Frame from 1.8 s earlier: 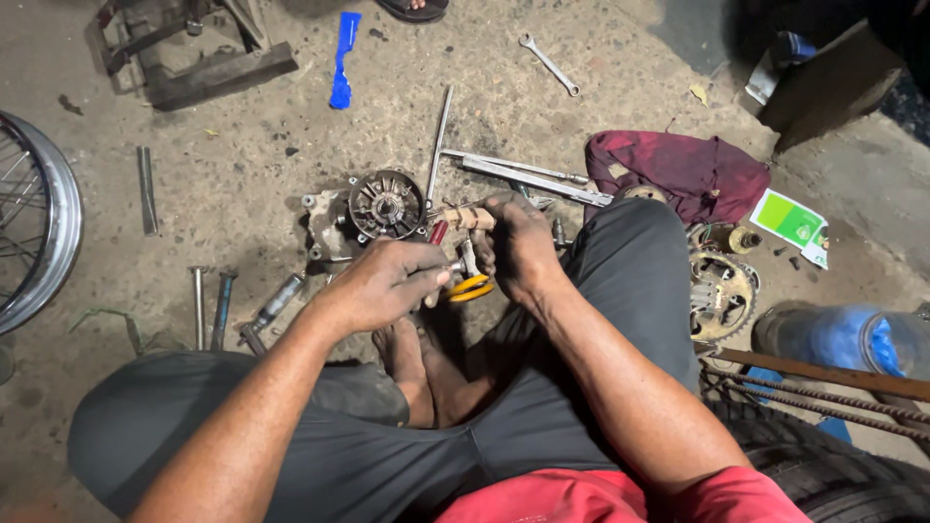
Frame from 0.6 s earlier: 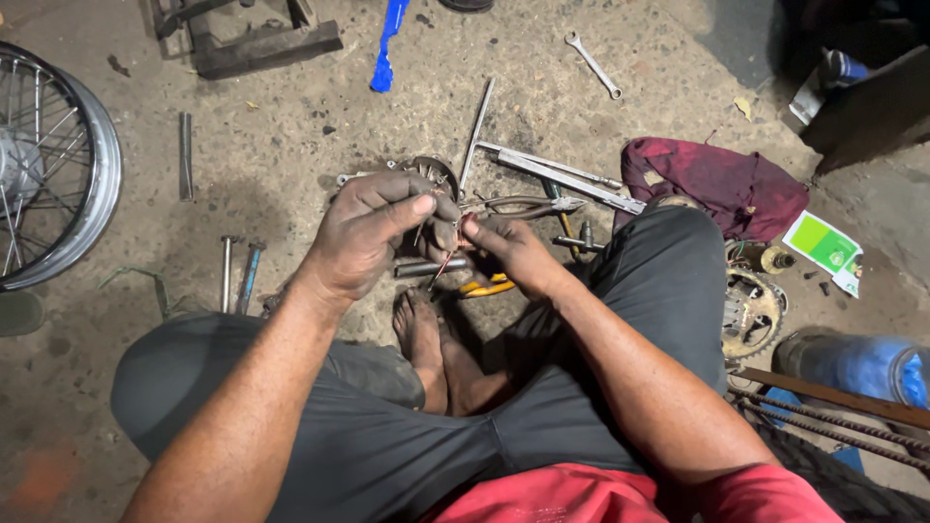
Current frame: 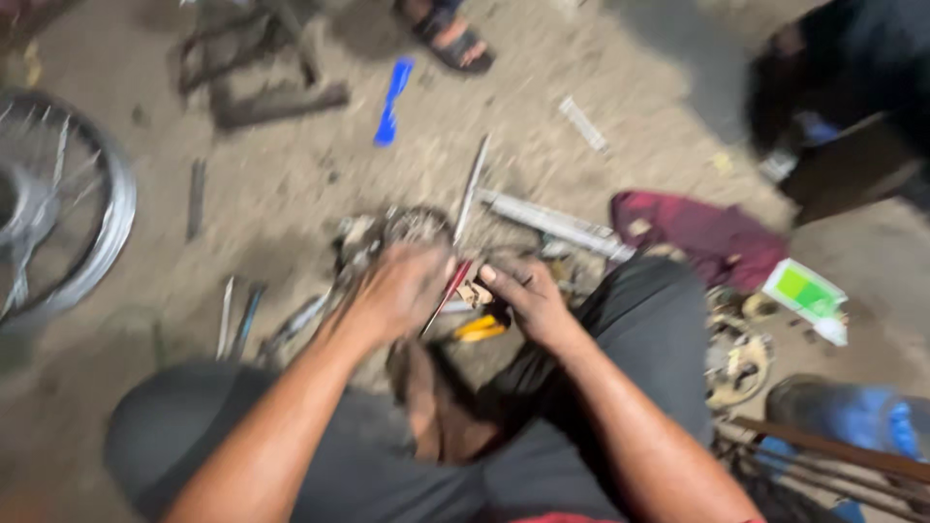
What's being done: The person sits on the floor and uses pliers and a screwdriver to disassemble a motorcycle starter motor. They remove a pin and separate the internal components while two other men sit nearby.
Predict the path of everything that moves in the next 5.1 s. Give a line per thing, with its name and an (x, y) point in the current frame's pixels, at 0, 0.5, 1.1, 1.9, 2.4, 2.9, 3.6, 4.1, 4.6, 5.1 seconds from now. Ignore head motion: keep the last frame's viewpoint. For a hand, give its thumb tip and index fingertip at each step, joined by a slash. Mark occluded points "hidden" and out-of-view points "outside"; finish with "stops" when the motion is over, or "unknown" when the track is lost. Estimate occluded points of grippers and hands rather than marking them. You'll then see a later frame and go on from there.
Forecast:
small tan wire-wound piece: (474, 292) (474, 296) (502, 283) (496, 289) (499, 277) (469, 302) (508, 273) (492, 270) (533, 269) (519, 256)
coil of thin copper wire: hidden hidden hidden (370, 234) (390, 224) (415, 212) (432, 249) (440, 268) (447, 264) (406, 263)
left hand: (448, 270)/(455, 255) (464, 277)/(459, 286) (454, 270)/(457, 294) (347, 206)/(370, 207) (440, 232)/(422, 234) (386, 218)/(438, 198) (466, 282)/(448, 290) (427, 265)/(419, 288) (414, 250)/(418, 273) (392, 233)/(418, 240)
right hand: (485, 273)/(477, 290) (455, 303)/(462, 278) (514, 251)/(500, 264) (496, 262)/(498, 282) (502, 279)/(498, 279) (497, 285)/(485, 288) (476, 274)/(484, 265) (493, 281)/(483, 264) (510, 277)/(496, 262) (495, 254)/(501, 253)

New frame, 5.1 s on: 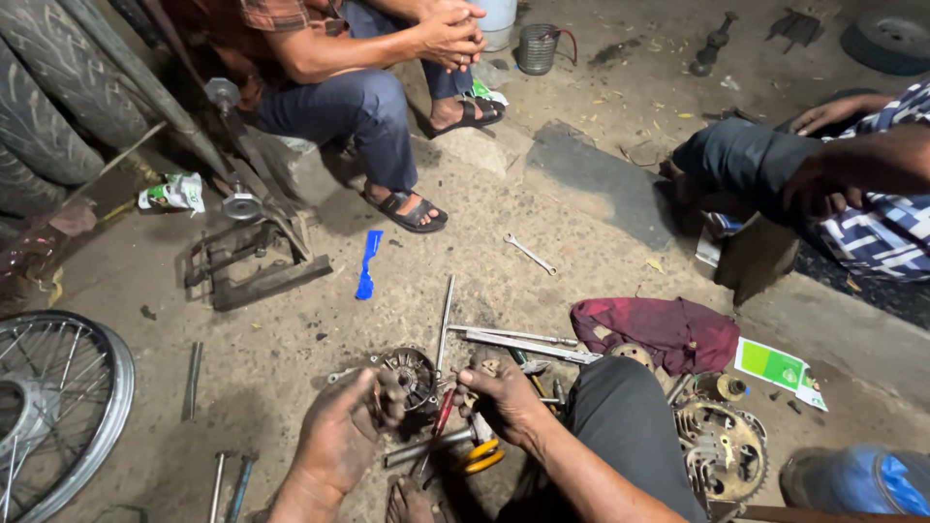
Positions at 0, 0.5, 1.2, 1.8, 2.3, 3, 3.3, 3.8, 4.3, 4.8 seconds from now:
small tan wire-wound piece: (481, 376) (456, 392) (485, 386) (454, 394) (458, 398) (465, 403) (466, 396) (466, 383) (464, 382) (460, 389)
coil of thin copper wire: (378, 398) (400, 399) (428, 400) (382, 363) (402, 377) (428, 397) (399, 401) (374, 363) (333, 355) (300, 347)
left hand: (363, 373)/(386, 375) (410, 391)/(412, 377) (411, 409)/(414, 427) (365, 370)/(386, 345) (455, 391)/(442, 395) (423, 401)/(430, 418) (387, 384)/(406, 383) (353, 364)/(379, 339) (315, 357)/(335, 331) (282, 354)/(298, 319)
right hand: (459, 377)/(465, 376) (434, 412)/(449, 392) (462, 403)/(463, 384) (440, 411)/(438, 392) (471, 379)/(474, 365) (453, 397)/(456, 382) (466, 388)/(459, 376) (463, 387)/(463, 364) (464, 389)/(454, 360) (432, 409)/(441, 386)

